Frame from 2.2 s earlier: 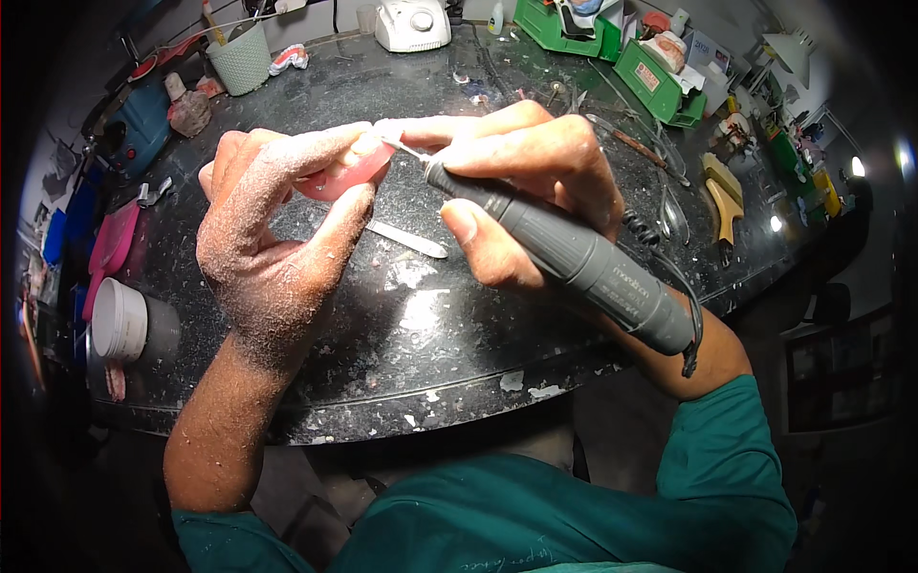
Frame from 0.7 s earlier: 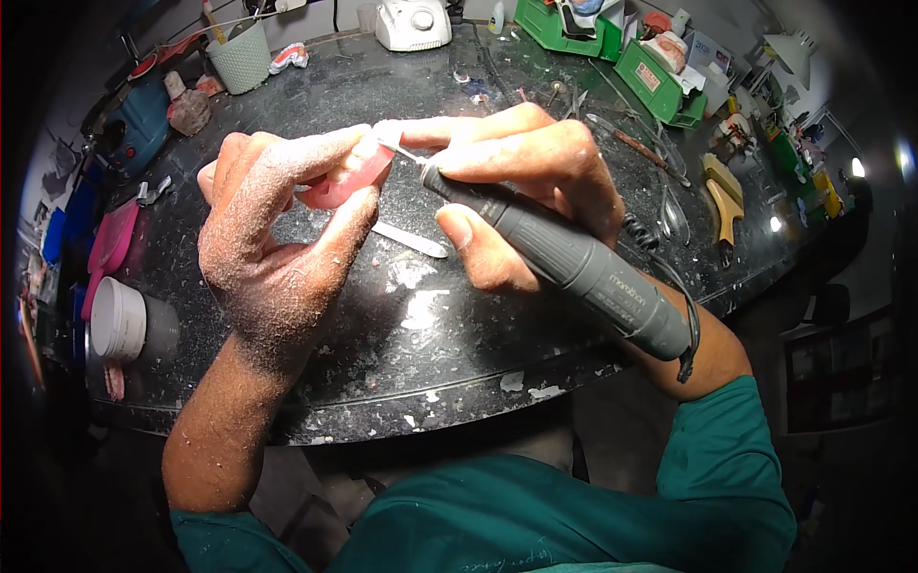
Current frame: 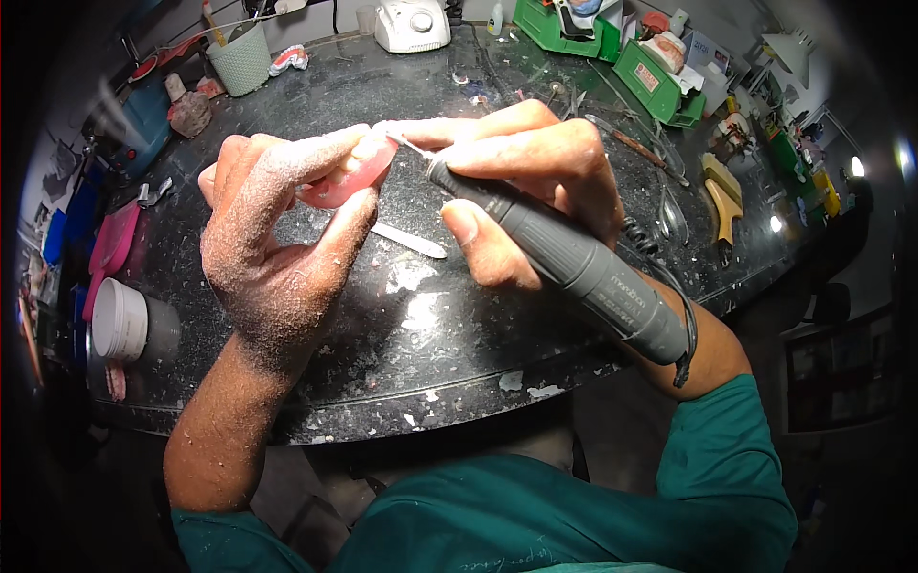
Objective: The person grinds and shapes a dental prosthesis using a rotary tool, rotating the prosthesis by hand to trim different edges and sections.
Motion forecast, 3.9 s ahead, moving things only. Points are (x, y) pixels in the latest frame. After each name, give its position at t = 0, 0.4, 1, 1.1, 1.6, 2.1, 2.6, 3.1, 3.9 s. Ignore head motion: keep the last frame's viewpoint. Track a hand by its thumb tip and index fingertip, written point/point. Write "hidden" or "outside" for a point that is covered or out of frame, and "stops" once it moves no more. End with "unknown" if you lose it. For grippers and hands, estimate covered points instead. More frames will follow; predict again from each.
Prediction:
gray rotary tool handpiece: (561, 256) (559, 256) (558, 259) (561, 256) (558, 256) (552, 262) (553, 260) (546, 268) (538, 271)
left hand: (362, 196)/(358, 133) (362, 197)/(358, 136) (354, 197)/(354, 135) (354, 198)/(355, 135) (360, 194)/(356, 134) (370, 189)/(362, 137) (375, 179)/(368, 135) (372, 182)/(365, 139) (372, 183)/(362, 153)
right hand: (442, 212)/(453, 160) (431, 222)/(456, 162) (451, 205)/(457, 157) (454, 207)/(463, 157) (452, 203)/(463, 154) (424, 225)/(448, 171) (437, 226)/(448, 171) (418, 239)/(437, 177) (414, 234)/(430, 190)

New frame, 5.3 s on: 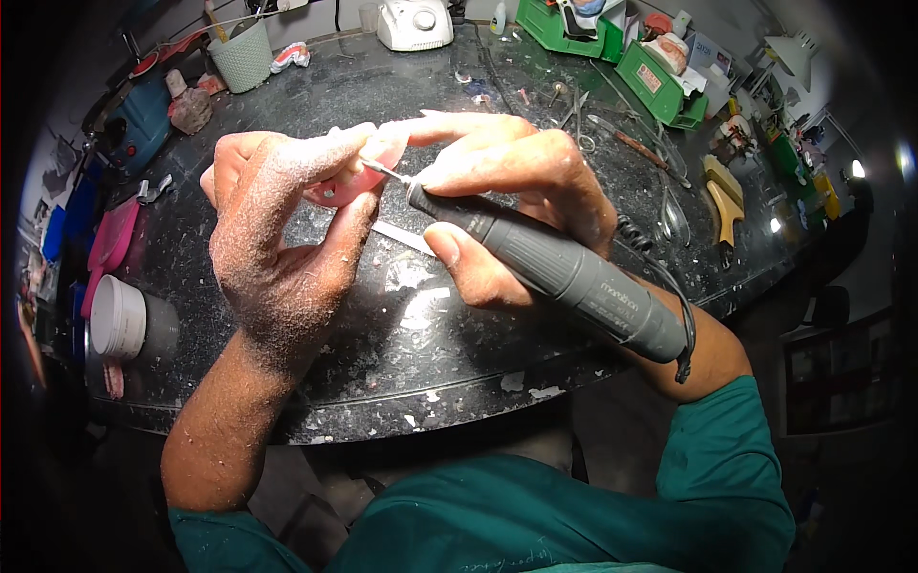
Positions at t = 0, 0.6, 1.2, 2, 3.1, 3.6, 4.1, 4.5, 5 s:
right hand: (422, 237)/(432, 175) (431, 246)/(433, 187) (438, 233)/(456, 169) (438, 240)/(454, 175) (428, 247)/(440, 189) (426, 245)/(437, 192) (415, 256)/(430, 202) (414, 255)/(428, 203) (431, 257)/(441, 196)

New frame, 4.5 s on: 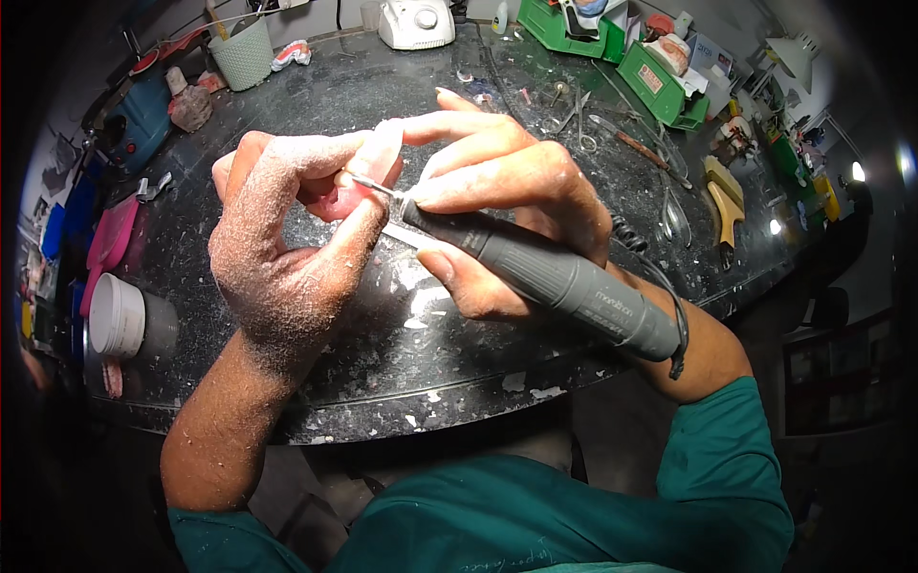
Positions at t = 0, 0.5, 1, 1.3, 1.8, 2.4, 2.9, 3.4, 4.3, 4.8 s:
pink denture with white teeth: (359, 176) (360, 176) (360, 176) (359, 174) (360, 174) (360, 174) (359, 173) (358, 162) (372, 150) (371, 151)
gray rotary tool handpiece: (542, 272) (553, 271) (544, 274) (542, 276) (556, 270) (551, 270) (547, 272) (549, 272) (578, 252) (589, 249)
left hand: (364, 190)/(365, 143) (365, 193)/(364, 145) (373, 185)/(363, 154) (381, 179)/(363, 151) (372, 187)/(362, 146) (369, 195)/(366, 137) (370, 189)/(360, 146) (376, 176)/(364, 131) (360, 168)/(376, 110) (357, 169)/(381, 112)
right hand: (418, 255)/(434, 202) (435, 257)/(448, 196) (422, 256)/(432, 204) (419, 260)/(430, 205) (429, 264)/(438, 203) (424, 256)/(437, 193) (435, 250)/(442, 185) (431, 259)/(438, 194) (470, 209)/(487, 144) (459, 212)/(496, 138)

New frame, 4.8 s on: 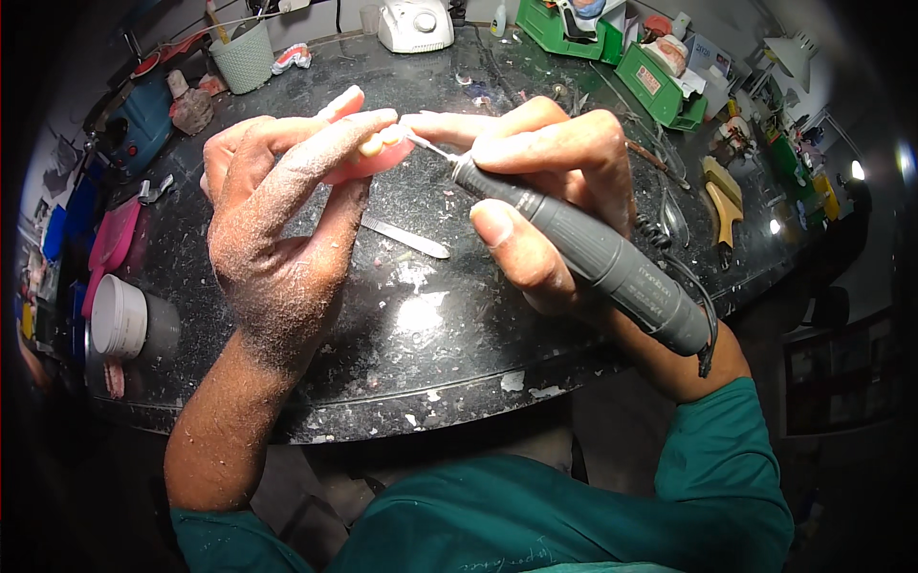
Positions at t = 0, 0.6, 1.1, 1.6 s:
pink denture with white teeth: (372, 155) (366, 134) (408, 126) (421, 115)
gray rotary tool handpiece: (585, 249) (571, 190) (578, 158) (580, 141)
left hand: (357, 172)/(381, 116) (352, 159)/(337, 63) (347, 138)/(356, 101) (381, 152)/(378, 106)
right hand: (458, 214)/(493, 141) (442, 147)/(451, 108) (467, 110)/(466, 84) (491, 100)/(474, 81)

